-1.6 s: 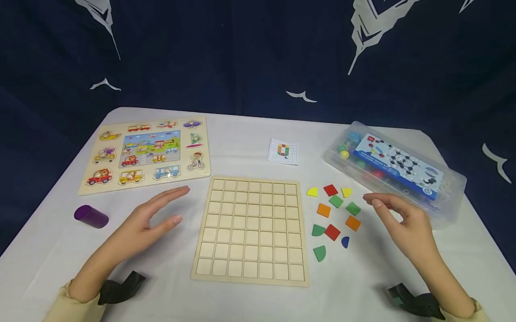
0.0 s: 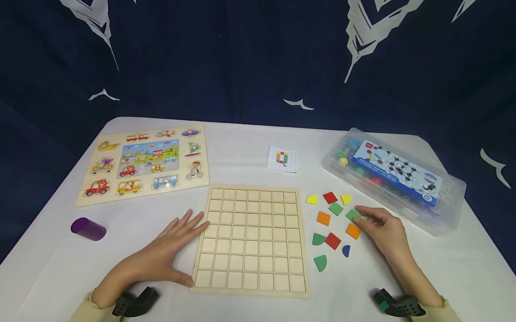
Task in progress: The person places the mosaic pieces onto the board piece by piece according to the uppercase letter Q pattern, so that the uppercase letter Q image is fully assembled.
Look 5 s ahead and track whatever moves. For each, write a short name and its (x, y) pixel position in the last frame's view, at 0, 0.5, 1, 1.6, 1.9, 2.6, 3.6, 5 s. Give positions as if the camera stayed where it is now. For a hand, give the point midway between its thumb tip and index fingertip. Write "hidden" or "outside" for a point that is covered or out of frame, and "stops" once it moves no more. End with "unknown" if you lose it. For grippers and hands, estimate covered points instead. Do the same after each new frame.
green square tile: (353, 215) (352, 215) (352, 215) (346, 199) (309, 192) (270, 209) (266, 218) (266, 218)
right hand: (361, 212) (358, 215) (359, 214) (356, 196) (320, 189) (280, 206) (276, 214) (348, 203)

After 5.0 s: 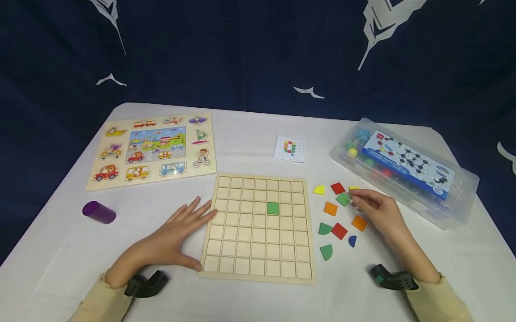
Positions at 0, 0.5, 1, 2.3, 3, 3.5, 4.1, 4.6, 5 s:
green square tile: (343, 199) (343, 199) (342, 200) (299, 199) (274, 218) stops
right hand: (357, 195) (349, 199) (348, 201) (313, 196) (285, 217) (282, 219) (289, 213) (333, 225) (335, 247)

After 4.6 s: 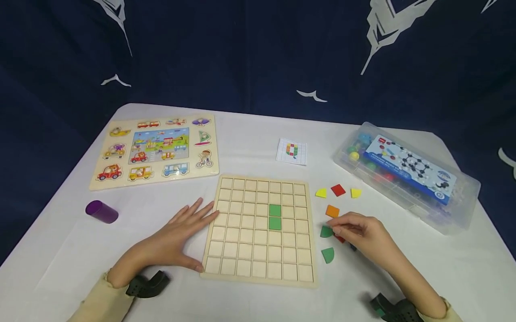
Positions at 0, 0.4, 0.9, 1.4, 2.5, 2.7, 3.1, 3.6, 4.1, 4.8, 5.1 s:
green quarter-circle tile: (328, 255) (328, 255) (328, 255) (329, 255) (275, 234) stops
right hand: (335, 228) (337, 249) (333, 257) (336, 257) (285, 235) (285, 236) (282, 235) (282, 234) (309, 212) (348, 225) (343, 230)

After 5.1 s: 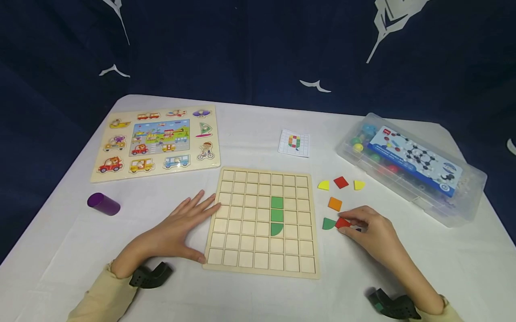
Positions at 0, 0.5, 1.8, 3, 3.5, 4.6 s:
red square tile: (343, 224) (344, 223) (273, 205) (262, 230) stops
right hand: (346, 224) (345, 223) (281, 201) (269, 224) (303, 199) (331, 223)

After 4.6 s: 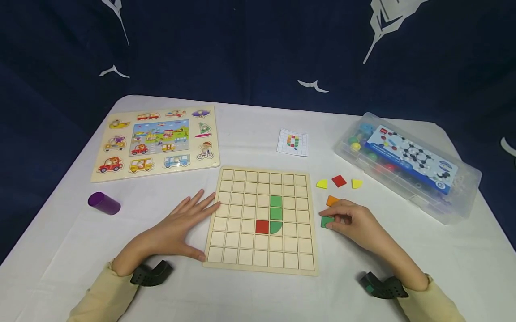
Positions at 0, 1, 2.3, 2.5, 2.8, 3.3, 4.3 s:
green quarter-circle tile: (327, 221) (309, 207) (249, 222) stops
right hand: (329, 221) (314, 206) (253, 218) (253, 221) (252, 221) (252, 221) (322, 189)

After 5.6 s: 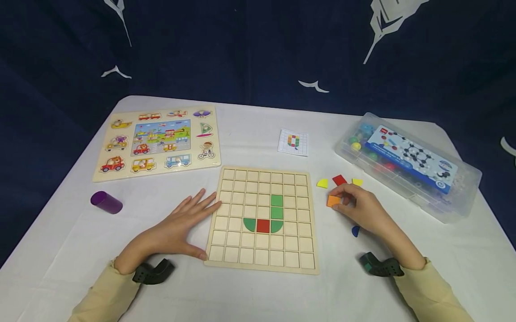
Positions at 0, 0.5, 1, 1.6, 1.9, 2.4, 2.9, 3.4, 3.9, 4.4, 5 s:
orange square tile: (333, 201) (327, 196) (279, 182) (250, 202) (250, 207) (250, 211) stops
right hand: (338, 202) (334, 192) (288, 178) (257, 198) (257, 201) (261, 202) (326, 192) (372, 206) (364, 214) stops

